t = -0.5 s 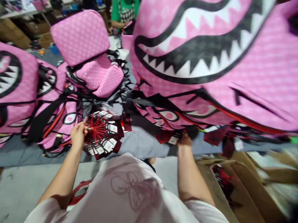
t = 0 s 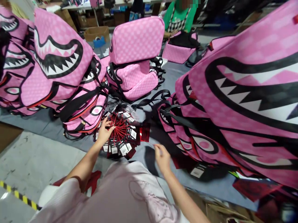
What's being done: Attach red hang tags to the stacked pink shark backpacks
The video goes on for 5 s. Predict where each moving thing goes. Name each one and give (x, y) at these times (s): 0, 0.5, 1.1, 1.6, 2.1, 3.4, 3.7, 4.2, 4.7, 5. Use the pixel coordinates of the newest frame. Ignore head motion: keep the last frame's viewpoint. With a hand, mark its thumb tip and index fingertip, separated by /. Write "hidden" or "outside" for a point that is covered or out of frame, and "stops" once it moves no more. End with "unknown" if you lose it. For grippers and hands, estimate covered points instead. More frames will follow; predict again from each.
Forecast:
ring-shaped bundle of red hang tags: (119, 131) (122, 135) (128, 135) (121, 132) stops
red and black hang tag: hidden hidden (154, 141) (153, 141) (184, 156) (232, 160) (256, 159) (280, 158) outside (201, 175)
right hand: (158, 148)/(155, 146) (130, 131)/(130, 131) (144, 140)/(141, 137) (162, 150)/(159, 152) (220, 161)/(226, 165) unknown

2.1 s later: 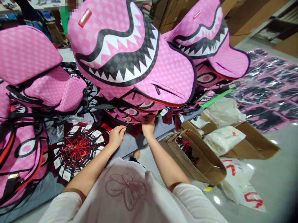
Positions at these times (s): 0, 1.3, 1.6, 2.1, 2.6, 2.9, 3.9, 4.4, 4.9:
red and black hang tag: (125, 129) (140, 114) (143, 107) (147, 100) (150, 99) (139, 133) (143, 123) (143, 114) (134, 114)
left hand: (124, 128)/(126, 128) (145, 112)/(143, 112) (148, 104)/(145, 104) (153, 97)/(148, 97) (154, 99)/(147, 100) (141, 131)/(138, 129) (145, 123)/(145, 125) (146, 113)/(145, 115) (132, 115)/(132, 117)

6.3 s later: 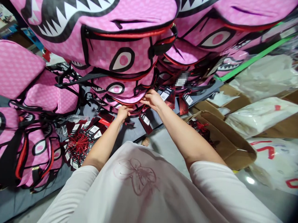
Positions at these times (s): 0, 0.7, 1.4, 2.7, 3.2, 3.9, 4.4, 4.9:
left hand: (130, 111)/(131, 108) (129, 108)/(128, 106) (133, 107)/(134, 106) (130, 114)/(132, 114) (131, 114)/(133, 114) (131, 113)/(132, 114) (131, 113)/(131, 113) (130, 113)/(130, 113)
right hand: (145, 98)/(147, 94) (146, 96)/(147, 91) (135, 106)/(133, 104) (134, 112)/(135, 111) (132, 113)/(136, 111) stops

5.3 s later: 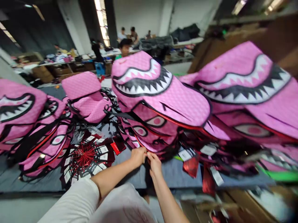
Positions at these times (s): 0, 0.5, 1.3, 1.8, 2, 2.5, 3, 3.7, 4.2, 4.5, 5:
red and black hang tag: (146, 160) (150, 172) (146, 173) (145, 172) (145, 173) (145, 173) (138, 159) (142, 160) stops
red and black hang tag: (117, 147) (117, 147) (117, 147) (117, 147) (117, 147) (117, 147) (112, 146) (121, 160) (139, 152) stops
left hand: (144, 154)/(145, 154) (147, 156)/(148, 155) (145, 156)/(147, 156) (144, 156)/(146, 156) (145, 155)/(146, 154) (144, 155)/(146, 156) (122, 148)/(122, 147) (127, 148)/(130, 147) (145, 141)/(147, 142) (150, 146)/(151, 146) (144, 144)/(146, 144)
right hand: (146, 153)/(147, 153) (148, 155)/(151, 154) (148, 155)/(151, 155) (148, 155)/(150, 155) (148, 155)/(149, 154) (147, 155)/(149, 155) (149, 157)/(150, 157) (154, 155)/(156, 154) (156, 146)/(153, 143) (161, 146)/(158, 146) (154, 151)/(155, 152)

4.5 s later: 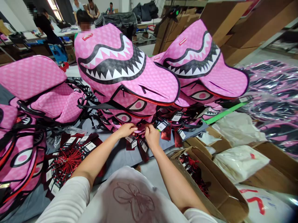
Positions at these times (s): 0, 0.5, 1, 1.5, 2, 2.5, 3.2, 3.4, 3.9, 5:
red and black hang tag: (130, 139) (130, 139) (134, 142) (134, 140) (135, 141) (135, 143) (136, 138) (135, 145) (142, 149) (143, 149)
right hand: (146, 127)/(143, 127) (141, 133)/(142, 134) (139, 128)/(140, 130) (137, 128)/(139, 128) (137, 129)/(138, 130) (138, 129)/(138, 130) (138, 129)/(139, 130) (138, 129)/(140, 130) (137, 131)/(141, 129) (136, 132)/(140, 131)

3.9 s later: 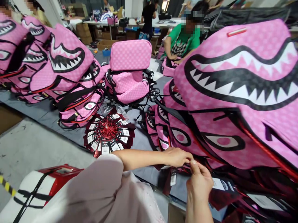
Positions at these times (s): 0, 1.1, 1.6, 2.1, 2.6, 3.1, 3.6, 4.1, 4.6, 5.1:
ring-shaped bundle of red hang tags: (108, 131) (108, 131) (108, 131) (108, 131) (105, 133) (117, 130) (118, 130) (115, 132) stops
red and black hang tag: (173, 178) (174, 179) hidden hidden hidden (171, 155) stops
red and black hang tag: hidden hidden hidden hidden hidden (135, 127) (143, 143) (165, 158) (210, 163) (243, 169)

